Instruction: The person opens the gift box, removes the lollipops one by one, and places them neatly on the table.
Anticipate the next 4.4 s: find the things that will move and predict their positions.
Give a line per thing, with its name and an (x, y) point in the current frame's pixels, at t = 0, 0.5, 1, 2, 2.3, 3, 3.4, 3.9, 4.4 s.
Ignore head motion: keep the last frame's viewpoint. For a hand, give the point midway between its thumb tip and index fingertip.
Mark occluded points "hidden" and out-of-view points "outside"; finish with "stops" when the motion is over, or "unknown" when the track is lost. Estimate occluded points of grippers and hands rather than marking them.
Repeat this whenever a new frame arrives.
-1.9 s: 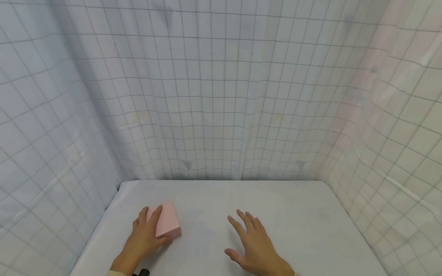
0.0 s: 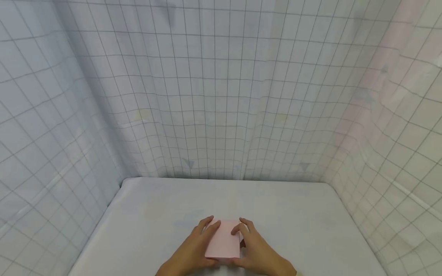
pink gift box lid: (223, 239) (231, 241) (232, 243) (232, 243) (231, 241) (228, 234) (224, 229) (214, 219) (199, 214)
pink gift box base: (223, 250) (232, 253) stops
left hand: (213, 241) (218, 243) (217, 245) (218, 245) (218, 244) (214, 236) (212, 229) (199, 219) (182, 215)
right hand: (223, 247) (234, 249) (234, 251) (234, 249) (234, 249) (231, 234) (230, 226) (222, 216) (206, 213)

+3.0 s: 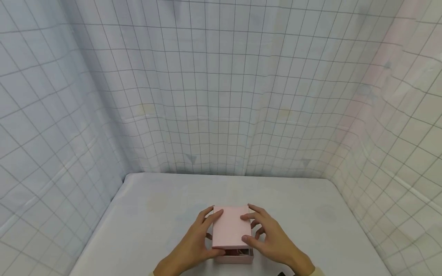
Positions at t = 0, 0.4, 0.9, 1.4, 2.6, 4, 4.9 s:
pink gift box lid: (231, 227) (228, 222) (218, 213) (203, 208) (177, 209) (176, 221) (175, 221)
left hand: (218, 229) (215, 223) (203, 213) (186, 209) (162, 210) (170, 227) (199, 226)
right hand: (234, 227) (233, 220) (226, 210) (210, 207) (184, 215) (186, 227) (207, 221)

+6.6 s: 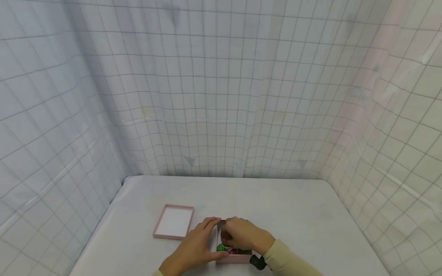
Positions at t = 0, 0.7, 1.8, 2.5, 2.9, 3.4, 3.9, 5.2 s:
pink lollipop: (226, 237) (227, 235) (239, 218) (248, 210) (253, 207) stops
right hand: (218, 242) (219, 235) (230, 219) (238, 210) (245, 208) (246, 210) (247, 209) (218, 241)

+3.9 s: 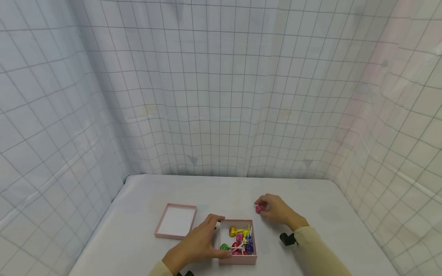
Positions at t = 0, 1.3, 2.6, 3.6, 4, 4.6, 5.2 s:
green lollipop: (225, 248) (225, 248) (226, 247) (229, 233) (232, 228) (241, 220) (254, 210)
right hand: (251, 209) (221, 241) (221, 247) (220, 237) (221, 231) (232, 222) (244, 212)

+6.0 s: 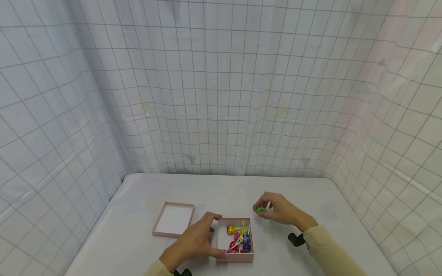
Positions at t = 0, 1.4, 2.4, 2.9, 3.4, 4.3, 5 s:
red and yellow lollipop: (231, 230) (231, 230) (231, 230) (231, 230) (231, 230) (224, 241) (226, 244)
right hand: (250, 211) (249, 214) (247, 213) (236, 217) (227, 227) (215, 240) (217, 245)

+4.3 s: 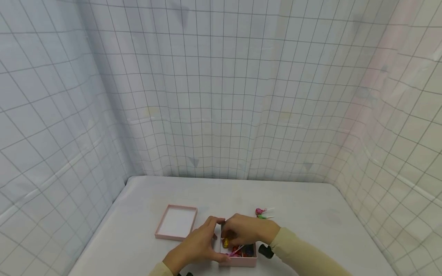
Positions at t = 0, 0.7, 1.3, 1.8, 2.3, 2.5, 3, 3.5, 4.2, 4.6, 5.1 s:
red and yellow lollipop: (227, 243) (228, 246) (227, 244) (227, 240) (229, 235) (231, 233) (237, 225) (245, 217) (260, 215) (262, 218) (262, 223)
left hand: (221, 238) (221, 238) (221, 238) (223, 236) (227, 236) (227, 237) (227, 237) (231, 236) stops
right hand: (218, 242) (220, 247) (220, 244) (220, 240) (221, 236) (222, 234) (228, 226) (237, 218) (251, 216) (254, 220) (254, 224)

